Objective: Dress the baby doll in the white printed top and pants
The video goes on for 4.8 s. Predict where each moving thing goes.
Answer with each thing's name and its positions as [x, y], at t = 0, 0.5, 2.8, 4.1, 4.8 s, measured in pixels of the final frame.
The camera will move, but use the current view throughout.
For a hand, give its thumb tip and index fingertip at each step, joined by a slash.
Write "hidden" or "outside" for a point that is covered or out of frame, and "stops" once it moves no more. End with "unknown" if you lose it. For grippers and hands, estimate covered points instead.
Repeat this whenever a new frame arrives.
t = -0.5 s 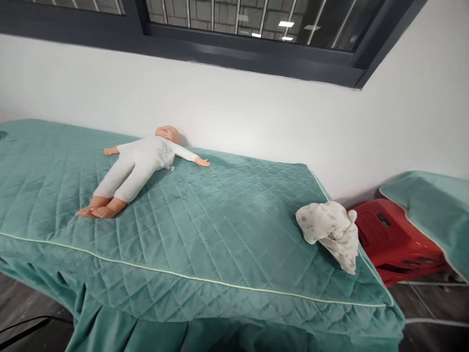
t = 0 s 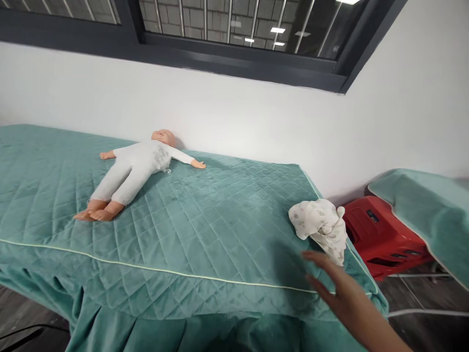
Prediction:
white printed baby top: [311, 218] [307, 212] [238, 210] [247, 215] [251, 212]
white printed baby pants: [333, 243] hidden [265, 187] hidden [338, 240]
right hand: [308, 279]/[302, 258] [313, 218]/[321, 206] [257, 183]/[262, 177] unknown

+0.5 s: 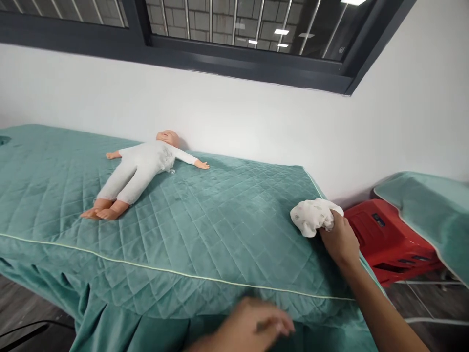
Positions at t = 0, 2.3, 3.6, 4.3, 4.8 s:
white printed baby top: [312, 215] [242, 212] [251, 217] [255, 215] [233, 209]
white printed baby pants: hidden [270, 189] hidden [343, 245] [343, 245]
left hand: [274, 293]/[283, 304] [234, 204]/[230, 200] [233, 210]/[230, 207] [241, 185]/[240, 186] [215, 155]/[226, 149]
right hand: [318, 221]/[327, 209] [261, 185]/[267, 179] unknown

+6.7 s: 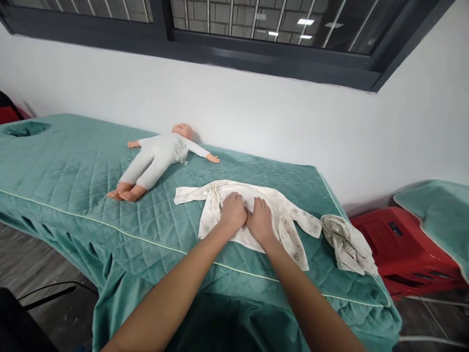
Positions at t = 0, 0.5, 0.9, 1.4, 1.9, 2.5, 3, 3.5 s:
white printed baby top: [249, 213] [249, 214] [252, 204] [251, 200] [252, 200] [250, 197] [245, 196] [249, 195]
left hand: [241, 205]/[242, 199] [232, 192]/[230, 186] [239, 180]/[234, 175] [242, 177]/[236, 176] [244, 182]/[234, 175] [249, 202]/[241, 191] [225, 209]/[225, 199] [223, 205]/[225, 206]
right hand: [251, 209]/[254, 198] [262, 199]/[271, 189] [264, 190]/[271, 180] unknown

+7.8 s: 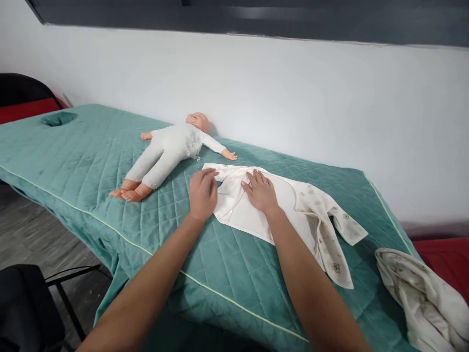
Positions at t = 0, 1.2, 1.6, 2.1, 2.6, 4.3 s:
left hand: [213, 182]/[220, 176] [208, 182]/[209, 182] [204, 187]/[207, 181] [205, 186]/[208, 183] [207, 186]/[209, 184] [208, 187]/[211, 187]
right hand: [243, 182]/[246, 172] [256, 180]/[258, 170] [255, 191]/[262, 180] [330, 200]/[342, 202] [346, 212]/[352, 213] [362, 204]/[366, 194]

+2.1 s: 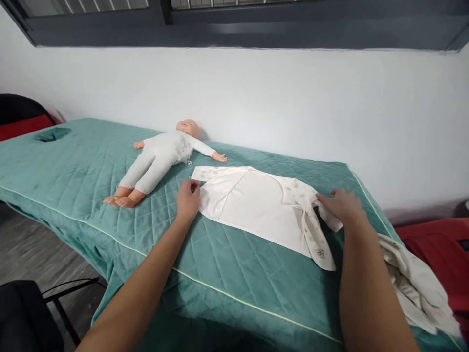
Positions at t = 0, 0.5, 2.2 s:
right hand: [315, 192]/[326, 193] [329, 203]/[336, 203] [342, 193]/[345, 184]

